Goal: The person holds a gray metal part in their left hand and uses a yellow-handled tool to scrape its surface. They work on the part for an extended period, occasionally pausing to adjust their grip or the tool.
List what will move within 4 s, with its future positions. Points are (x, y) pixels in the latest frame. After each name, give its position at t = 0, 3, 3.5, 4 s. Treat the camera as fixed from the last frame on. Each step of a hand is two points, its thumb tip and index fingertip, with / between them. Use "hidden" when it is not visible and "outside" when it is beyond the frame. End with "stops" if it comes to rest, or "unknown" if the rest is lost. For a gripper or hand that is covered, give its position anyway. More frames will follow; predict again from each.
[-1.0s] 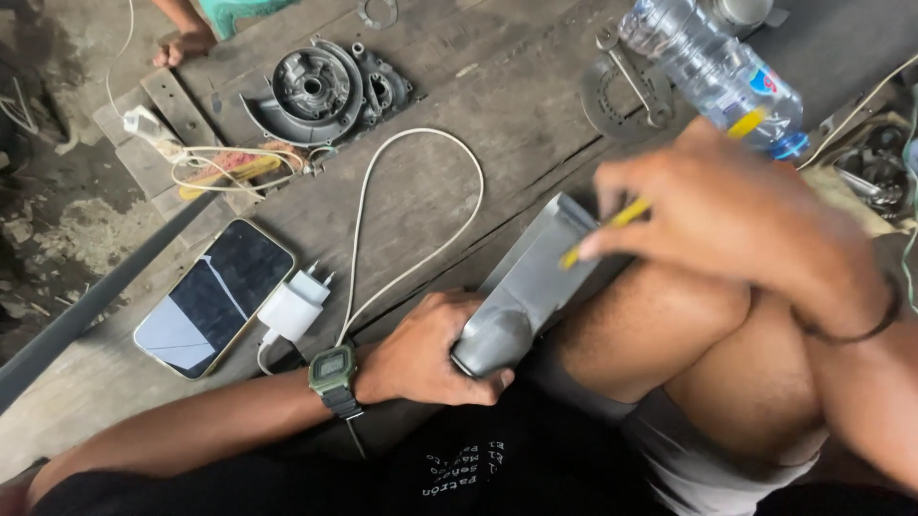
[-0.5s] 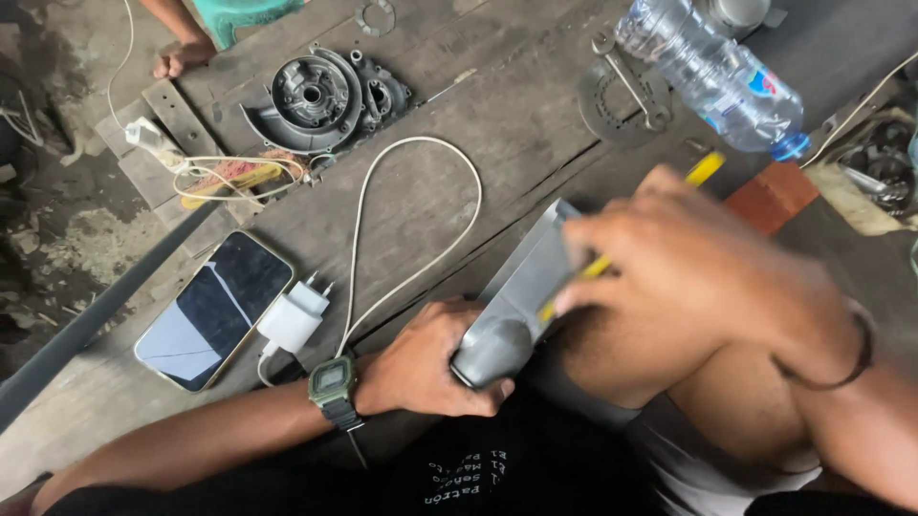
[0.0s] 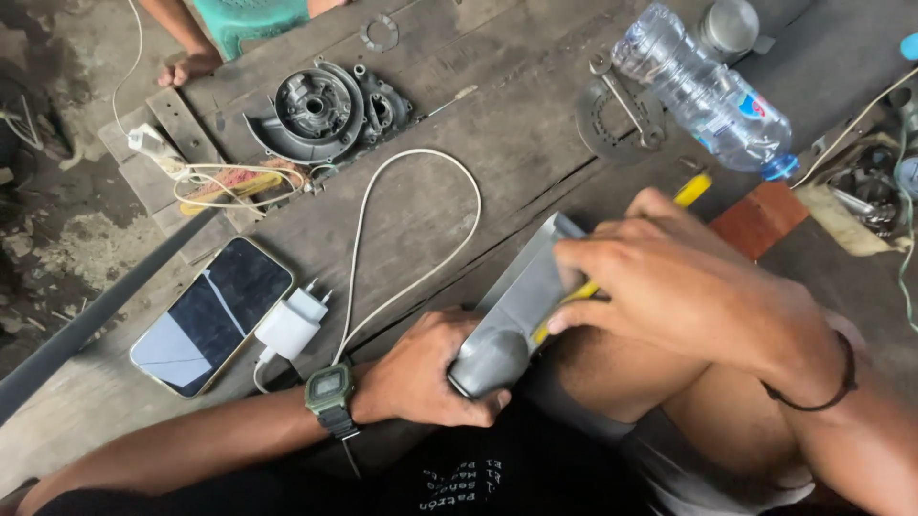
yellow-handled scraping tool: (621, 259) hidden hidden (547, 47)
smartphone in a pale case: (212, 317) hidden (831, 5) (831, 5)
left hand: (495, 405)/(498, 359) (475, 404)/(477, 362) (479, 401)/(480, 357) (491, 401)/(491, 360)

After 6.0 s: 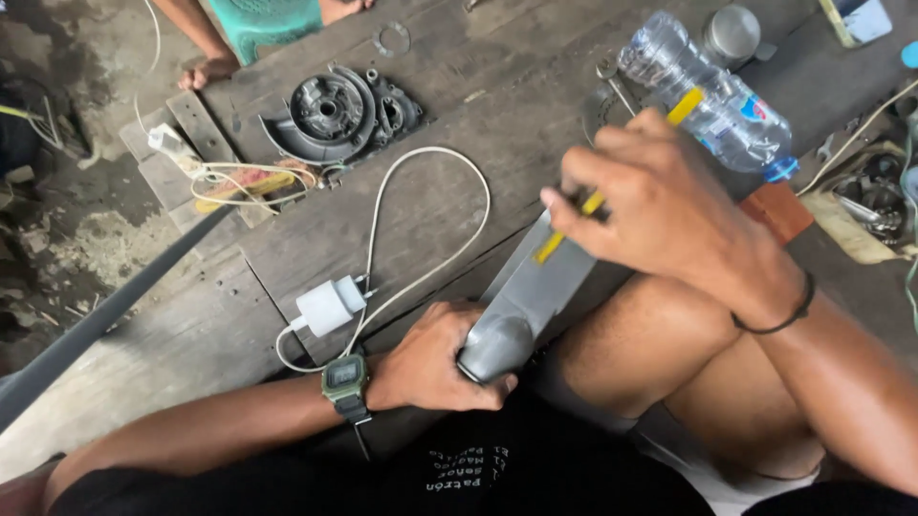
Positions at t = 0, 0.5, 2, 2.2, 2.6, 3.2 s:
yellow-handled scraping tool: (618, 176) (651, 181) (610, 82) (607, 201) (627, 184) (618, 240)
right hand: (549, 194)/(584, 194) (572, 192)/(619, 219) (545, 82)/(613, 112) (549, 210)/(578, 215) (545, 230)/(564, 238) (555, 241)/(579, 259)

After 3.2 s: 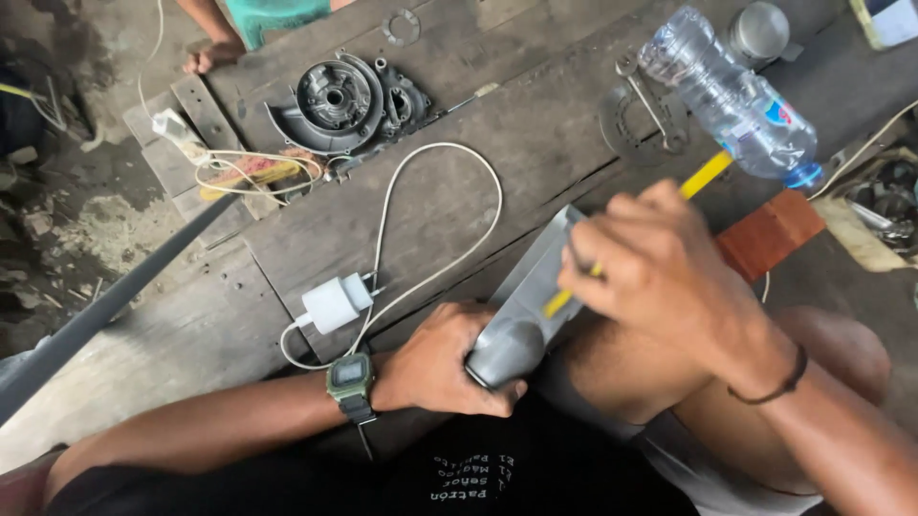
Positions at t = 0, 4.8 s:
yellow-handled scraping tool: (638, 234) (795, 213)
right hand: (572, 233)/(597, 252) (800, 162)/(777, 181)

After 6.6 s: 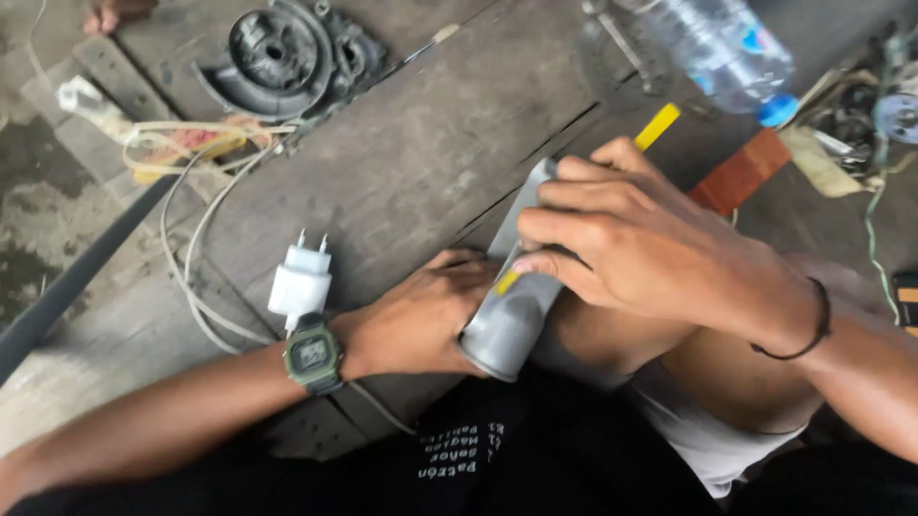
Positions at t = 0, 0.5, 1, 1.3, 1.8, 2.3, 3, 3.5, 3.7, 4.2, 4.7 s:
gray metal cover part: (518, 275) (523, 268) (532, 261) (529, 261) (527, 265) (517, 265) stops
yellow-handled scraping tool: (587, 199) (588, 220) (640, 285) (619, 311) (623, 273) (628, 285) (637, 302) (624, 296) (655, 246) (654, 241) (649, 171)
left hand: (494, 367)/(507, 297) (493, 346)/(504, 294) (495, 348)/(502, 292) (494, 353)/(496, 303) (496, 356)/(497, 314) (488, 356)/(491, 315) (505, 392)/(517, 310) (500, 381)/(511, 321) (500, 379)/(505, 320) stops
right hand: (520, 270)/(551, 252) (518, 285)/(545, 274) (558, 290)/(590, 281) (573, 318)/(571, 301) (601, 287)/(587, 275) outside (568, 311)/(569, 289) (556, 303)/(562, 288) (596, 253)/(576, 245) (585, 245)/(564, 240) (562, 228)/(576, 220)

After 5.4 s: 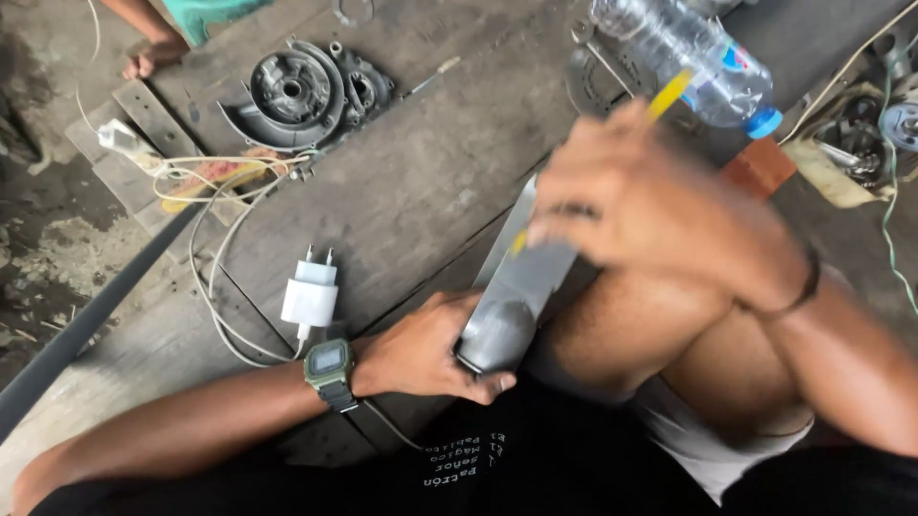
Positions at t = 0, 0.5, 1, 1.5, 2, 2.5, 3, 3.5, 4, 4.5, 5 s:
yellow-handled scraping tool: (601, 163) (575, 184) (570, 188) (584, 205) (607, 183) (607, 175) (637, 249) (626, 256) (640, 249) (633, 260) (649, 272)
left hand: (497, 385)/(503, 329) (497, 386)/(507, 333) (506, 399)/(508, 328) (502, 399)/(503, 333) (500, 396)/(500, 334) (501, 400)/(503, 335) (502, 400)/(511, 291) (499, 402)/(500, 330) (499, 407)/(510, 320) (498, 411)/(511, 304) (498, 411)/(513, 317)
right hand: (530, 238)/(550, 229) (523, 264)/(554, 220) (520, 280)/(558, 223) (517, 288)/(549, 239) (526, 260)/(570, 207) (525, 237)/(573, 201) (559, 258)/(572, 252) (547, 257)/(575, 245) (559, 245)/(588, 235) (553, 253)/(585, 251) (572, 256)/(611, 266)

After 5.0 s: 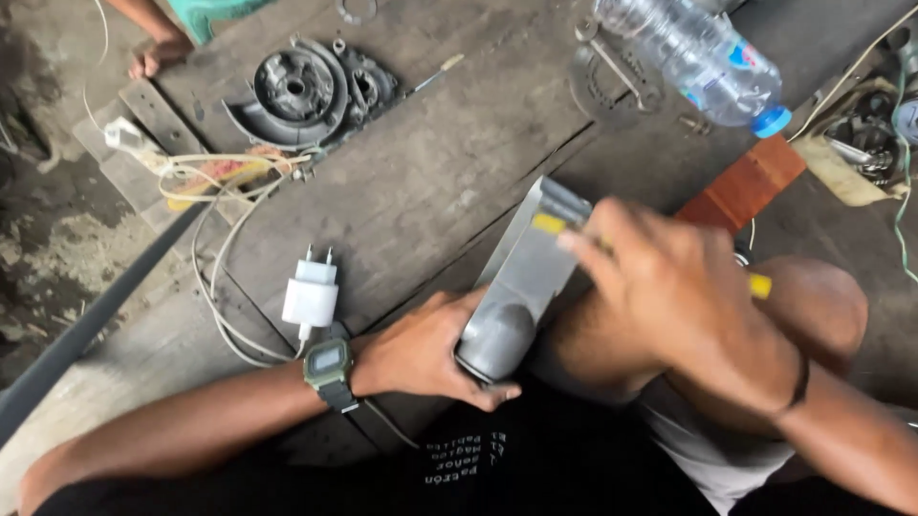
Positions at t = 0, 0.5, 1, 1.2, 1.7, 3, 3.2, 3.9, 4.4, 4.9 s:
yellow-handled scraping tool: (651, 255) (662, 260) (652, 265) (636, 282) (620, 308) (636, 292) (619, 317) (627, 313) (633, 299) (639, 294)
right hand: (573, 241)/(613, 250) (587, 248)/(625, 247) (579, 253)/(606, 249) (554, 269)/(602, 276) (557, 265)/(606, 274) (576, 286)/(571, 282) (549, 320)/(577, 315) (582, 314)/(552, 286) (577, 297)/(560, 284) (565, 283)/(592, 284)

